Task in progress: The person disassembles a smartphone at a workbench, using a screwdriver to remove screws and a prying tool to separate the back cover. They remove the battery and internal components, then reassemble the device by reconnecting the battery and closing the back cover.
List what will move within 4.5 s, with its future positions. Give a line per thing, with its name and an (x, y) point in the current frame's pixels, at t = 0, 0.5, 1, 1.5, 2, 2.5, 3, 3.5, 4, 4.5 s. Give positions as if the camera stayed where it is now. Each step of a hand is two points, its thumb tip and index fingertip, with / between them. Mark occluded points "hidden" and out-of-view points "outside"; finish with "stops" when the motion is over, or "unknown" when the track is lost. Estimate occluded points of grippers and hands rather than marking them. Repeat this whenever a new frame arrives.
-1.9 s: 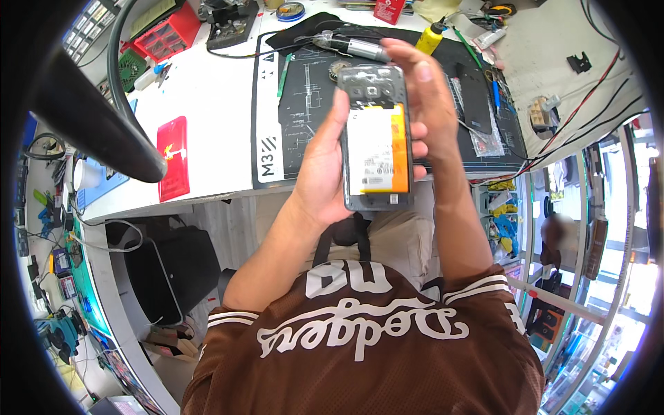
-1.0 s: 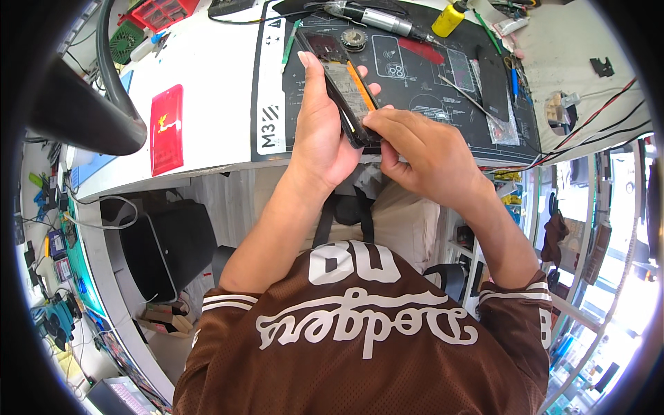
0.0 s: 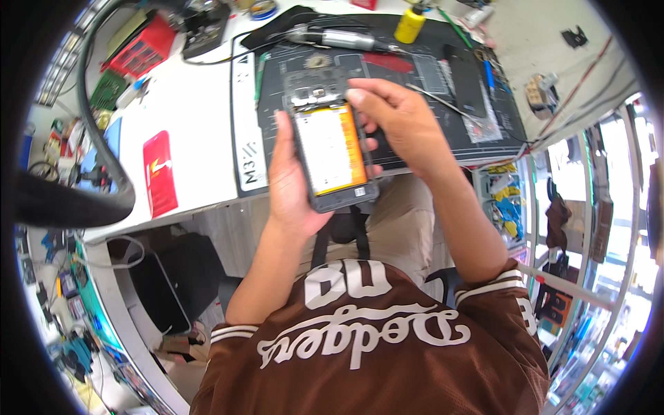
smartphone body with battery: (329, 142) (331, 139) (325, 141) (326, 142) (314, 146) (314, 152) (316, 144) (317, 152) (319, 159) (325, 155)
black plastic phone midframe: (330, 142) (332, 139) (327, 139) (326, 138) (316, 142) (315, 150) (313, 142) (310, 156) (312, 164) (318, 159)
metal tweezers: (444, 104) (444, 104) (444, 104) (444, 104) (430, 96) (416, 85) (394, 66) (376, 85) (357, 77) hidden
left hand: (268, 115)/(347, 106) (277, 116)/(348, 110) (270, 120)/(343, 112) (264, 124)/(343, 106) (249, 137)/(340, 116) (242, 151)/(337, 121) (259, 118)/(334, 95) (255, 113)/(354, 93) (255, 115)/(357, 94) (262, 111)/(361, 89)
right hand: (350, 95)/(344, 89) (352, 101)/(353, 93) (349, 105)/(347, 87) (357, 97)/(348, 82) (428, 102)/(426, 88) (407, 89)/(404, 76) (404, 73)/(397, 61) (396, 89)/(380, 73) (369, 83)/(367, 69) (376, 79)/(371, 71)

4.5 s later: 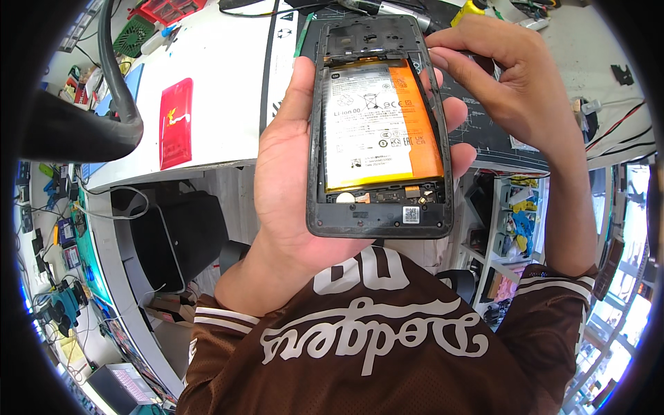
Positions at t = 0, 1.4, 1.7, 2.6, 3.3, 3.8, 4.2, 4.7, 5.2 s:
smartphone body with battery: (378, 122) (285, 156) (248, 164) (289, 141) (412, 83) (440, 70) (436, 74) (373, 102) (407, 80)
black plastic phone midframe: (378, 122) (270, 50) (224, 36) (216, 71) stops
metal tweezers: hidden (322, 38) (256, 43) (416, 83) (434, 77) stops
left hand: (315, 59)/(428, 61) (224, 140)/(297, 110) (194, 156)/(254, 118) (282, 139)/(311, 107) (431, 82)/(431, 75) (458, 89)/(455, 81) (438, 103)/(439, 57) (372, 110)/(379, 58) (399, 98)/(408, 55)
right hand: (442, 57)/(436, 48) (304, 45)/(328, 57) (259, 52)/(277, 57) (427, 92)/(419, 80) (458, 89)/(460, 65) (470, 75)/(471, 70) (459, 73)/(451, 69) (400, 78)/(397, 75) (441, 74)/(437, 74)

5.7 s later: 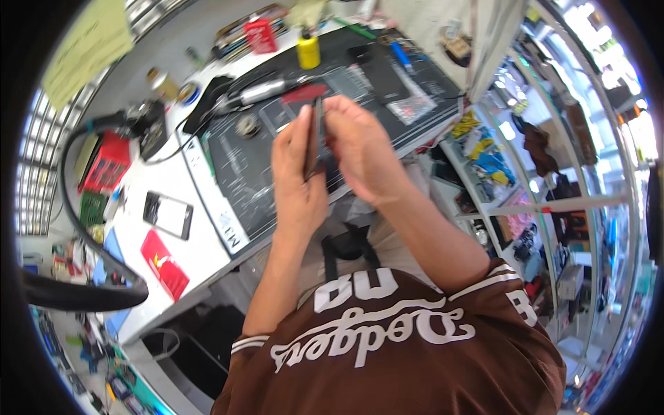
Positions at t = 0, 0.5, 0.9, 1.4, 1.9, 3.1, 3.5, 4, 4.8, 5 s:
smartphone body with battery: (316, 140) (267, 162) (278, 158) (280, 137) (282, 137) (268, 172) (259, 171) (256, 172) stops
left hand: (312, 167)/(306, 110) (273, 155)/(280, 140) (282, 154)/(289, 142) (298, 149)/(295, 130) (302, 155)/(280, 123) (235, 162)/(272, 137) (212, 162)/(260, 134) (205, 167)/(264, 135) (210, 169)/(259, 136) (241, 160)/(261, 138)
right hand: (321, 111)/(315, 113) (284, 147)/(273, 128) (288, 146)/(285, 129) (283, 122)/(279, 107) (282, 133)/(278, 106) (289, 140)/(270, 120) (317, 188)/(304, 163) (316, 184)/(306, 173) (313, 175)/(303, 167) (316, 165)/(312, 156)

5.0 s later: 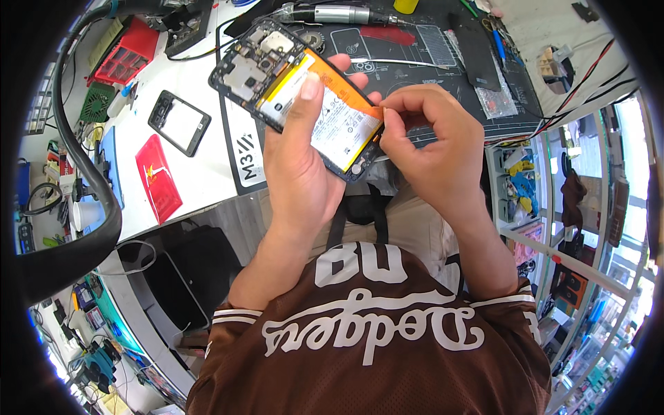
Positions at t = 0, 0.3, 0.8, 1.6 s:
left hand: (299, 75)/(330, 59) (290, 80)/(323, 58) (305, 87)/(323, 60) (295, 84)/(332, 65)
right hand: (385, 118)/(384, 105) (366, 131)/(371, 98) (378, 100)/(379, 96) (357, 91)/(358, 83)

